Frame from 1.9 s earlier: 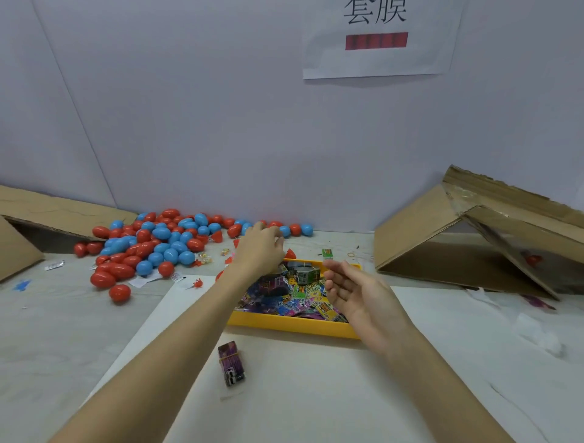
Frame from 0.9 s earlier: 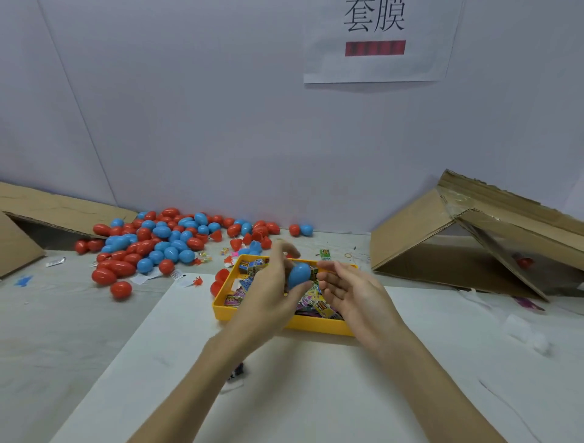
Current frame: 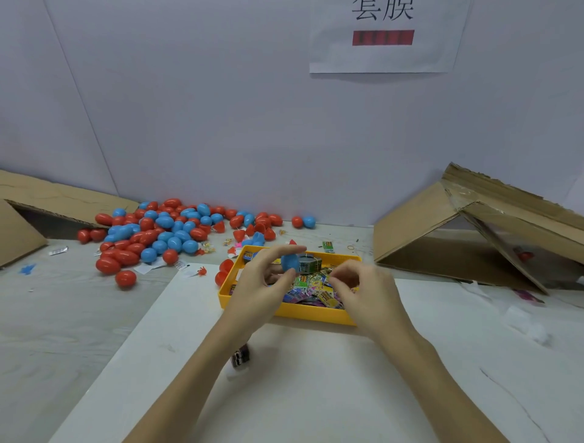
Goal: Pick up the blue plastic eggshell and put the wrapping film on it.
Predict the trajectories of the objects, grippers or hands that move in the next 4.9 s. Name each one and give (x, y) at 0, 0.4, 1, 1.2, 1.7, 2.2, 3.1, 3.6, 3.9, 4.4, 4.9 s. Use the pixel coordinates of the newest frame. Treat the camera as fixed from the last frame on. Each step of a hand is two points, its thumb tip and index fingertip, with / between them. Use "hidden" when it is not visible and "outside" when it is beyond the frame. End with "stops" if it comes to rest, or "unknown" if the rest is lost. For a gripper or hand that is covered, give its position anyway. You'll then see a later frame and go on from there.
blue plastic egg: (290, 262) (289, 269) (288, 271) (287, 272) (285, 271) (288, 279) (295, 266) (304, 272) (303, 270) (303, 267) (301, 265)
yellow-green printed wrapping film: hidden hidden hidden (320, 292) (326, 286) (318, 283) (324, 271) (318, 270) (316, 269) (314, 259) (311, 257)
left hand: (297, 269)/(304, 246) (302, 271)/(306, 262) (302, 272)/(306, 264) (302, 272)/(306, 265) (299, 271)/(305, 263) (304, 282)/(308, 273) (301, 269)/(299, 252) (298, 265)/(306, 258) (309, 275)/(310, 252) (305, 265)/(304, 254) (301, 261)/(301, 250)
right hand: (329, 277)/(328, 277) (323, 291)/(319, 288) (314, 290)/(322, 289) (311, 289)/(317, 300) (326, 274)/(330, 278) (324, 262)/(327, 272) (325, 266)/(332, 250) (322, 264)/(322, 256) (318, 270)/(321, 248) (316, 265)/(333, 229) (313, 266)/(330, 225)

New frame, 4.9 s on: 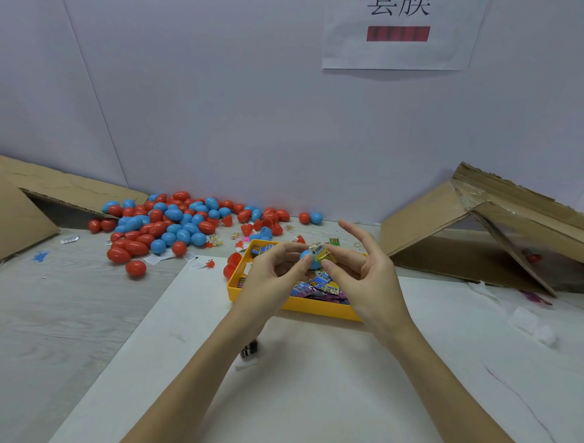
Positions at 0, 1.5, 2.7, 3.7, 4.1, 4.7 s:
blue plastic egg: (310, 259) (312, 264) (319, 259) (329, 265) (318, 258) (313, 256)
yellow-green printed wrapping film: (320, 252) (318, 260) (325, 266) (329, 266) (324, 259) (314, 255)
left hand: (311, 256)/(311, 245) (316, 256)/(317, 248) (317, 266)/(327, 244) (314, 259)/(326, 237) (321, 264)/(321, 244) (317, 258)/(314, 242)
right hand: (322, 261)/(340, 221) (321, 259)/(316, 260) (324, 257)/(312, 258) (327, 252)/(313, 258) (332, 253)/(313, 263) (326, 263)/(318, 253)

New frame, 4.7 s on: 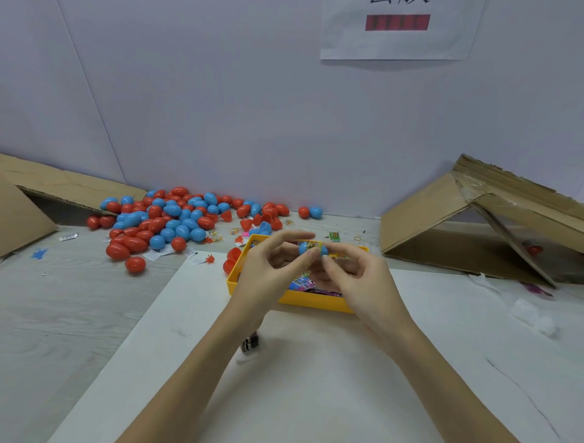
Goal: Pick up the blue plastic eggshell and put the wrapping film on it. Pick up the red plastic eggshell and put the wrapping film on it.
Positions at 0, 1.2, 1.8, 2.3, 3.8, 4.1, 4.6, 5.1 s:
blue plastic egg: (313, 249) (311, 260) (435, 186) (531, 189) hidden hidden hidden hidden
yellow-green printed wrapping film: (314, 248) (312, 259) (433, 188) (532, 185) hidden hidden hidden hidden
red plastic egg: (244, 211) (244, 211) (244, 211) (244, 211) hidden (263, 226) (284, 239) (317, 257)
yellow tray of wrapping films: (299, 275) (299, 275) (299, 275) (299, 275) (299, 275) (303, 274) (317, 274) (321, 272)
left hand: (316, 251)/(313, 236) (321, 267)/(314, 242) (309, 254)/(301, 226) (291, 252)/(293, 249) (242, 205)/(242, 216) (280, 231)/(272, 219) (287, 237)/(290, 229) (309, 250)/(314, 250)
right hand: (326, 257)/(318, 247) (323, 256)/(317, 249) (437, 186)/(407, 188) (371, 242)/(354, 244) (340, 259)/(332, 261) (340, 259)/(332, 262) (354, 256)/(347, 259) (316, 259)/(314, 243)

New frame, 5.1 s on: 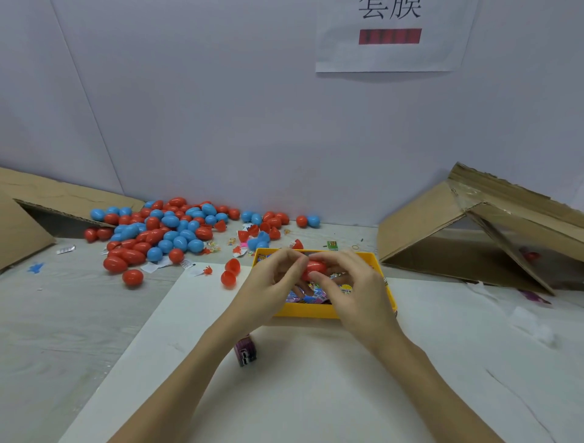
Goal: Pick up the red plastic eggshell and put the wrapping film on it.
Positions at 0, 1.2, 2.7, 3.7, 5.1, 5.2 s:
red plastic egg: (314, 270) (291, 257) (292, 267) (306, 263) stops
blue printed wrapping film: hidden (315, 291) (321, 266) (326, 265) (319, 257) (320, 256)
left hand: (307, 262)/(311, 262) (287, 248)/(296, 248) (308, 253)/(317, 249) (308, 261)/(304, 250) (313, 264)/(311, 250) (313, 264)/(311, 249)
right hand: (314, 271)/(311, 255) (312, 288)/(321, 280) (329, 259)/(327, 261) (337, 255)/(327, 264) (327, 261)/(326, 248) (327, 262)/(326, 248)

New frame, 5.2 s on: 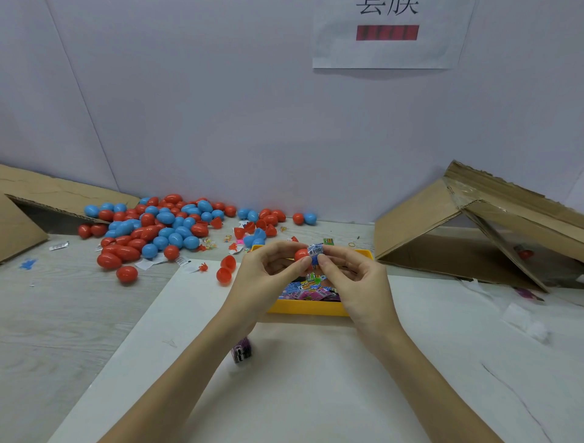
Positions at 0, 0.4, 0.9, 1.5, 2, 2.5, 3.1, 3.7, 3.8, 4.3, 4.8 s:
red plastic egg: (304, 256) (305, 256) (309, 254) (313, 261) (317, 265) (312, 262) (310, 264) (311, 263) (333, 241) outside hidden
blue printed wrapping film: (316, 253) (316, 253) (317, 257) (315, 263) (318, 265) (320, 262) (316, 262) (317, 263) (332, 246) outside hidden
left hand: (309, 260)/(307, 246) (315, 268)/(310, 240) (315, 266)/(316, 238) (303, 255)/(315, 233) (307, 258)/(318, 242) (304, 273)/(314, 248) (315, 274)/(310, 248) (314, 282)/(309, 245) (322, 279)/(304, 231) (301, 267)/(297, 258) (280, 219)/(280, 216)
right hand: (322, 258)/(322, 244) (321, 258)/(319, 246) (319, 254)/(310, 250) (315, 252)/(300, 258) (317, 252)/(303, 258) (304, 265)/(310, 258) (316, 259)/(309, 255) (305, 267)/(309, 259) (331, 239)/(325, 242) (360, 232)/(347, 228) (334, 256)/(321, 258)

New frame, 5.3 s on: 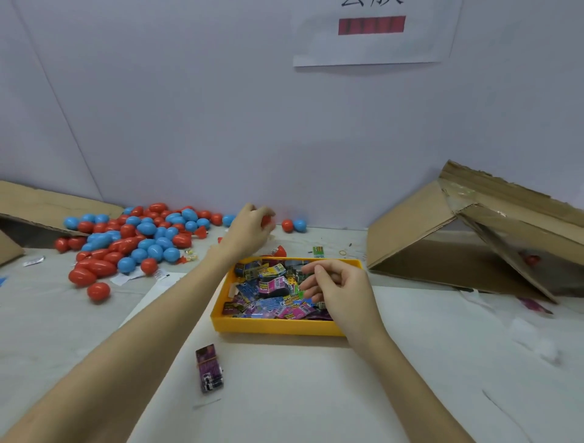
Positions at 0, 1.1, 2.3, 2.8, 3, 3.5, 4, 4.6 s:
red plastic egg: (266, 220) (281, 273) (249, 264) (252, 276) (255, 284) (249, 287) (251, 287) (245, 287)
blue printed wrapping film: hidden hidden (284, 298) (296, 284) (297, 282) (286, 279) (283, 287) (288, 278)
left hand: (273, 222)/(272, 214) (284, 283)/(281, 251) (232, 252)/(249, 252) (264, 265)/(260, 259) (268, 278)/(275, 268) (274, 275)/(272, 272) (281, 278)/(277, 273) (277, 273)/(277, 269)
right hand: (320, 267)/(306, 271) (297, 272)/(284, 273) (280, 291)/(281, 300) (304, 275)/(298, 274) (306, 272)/(299, 272) (308, 262)/(290, 265) (287, 287)/(284, 284) (288, 274)/(287, 269)

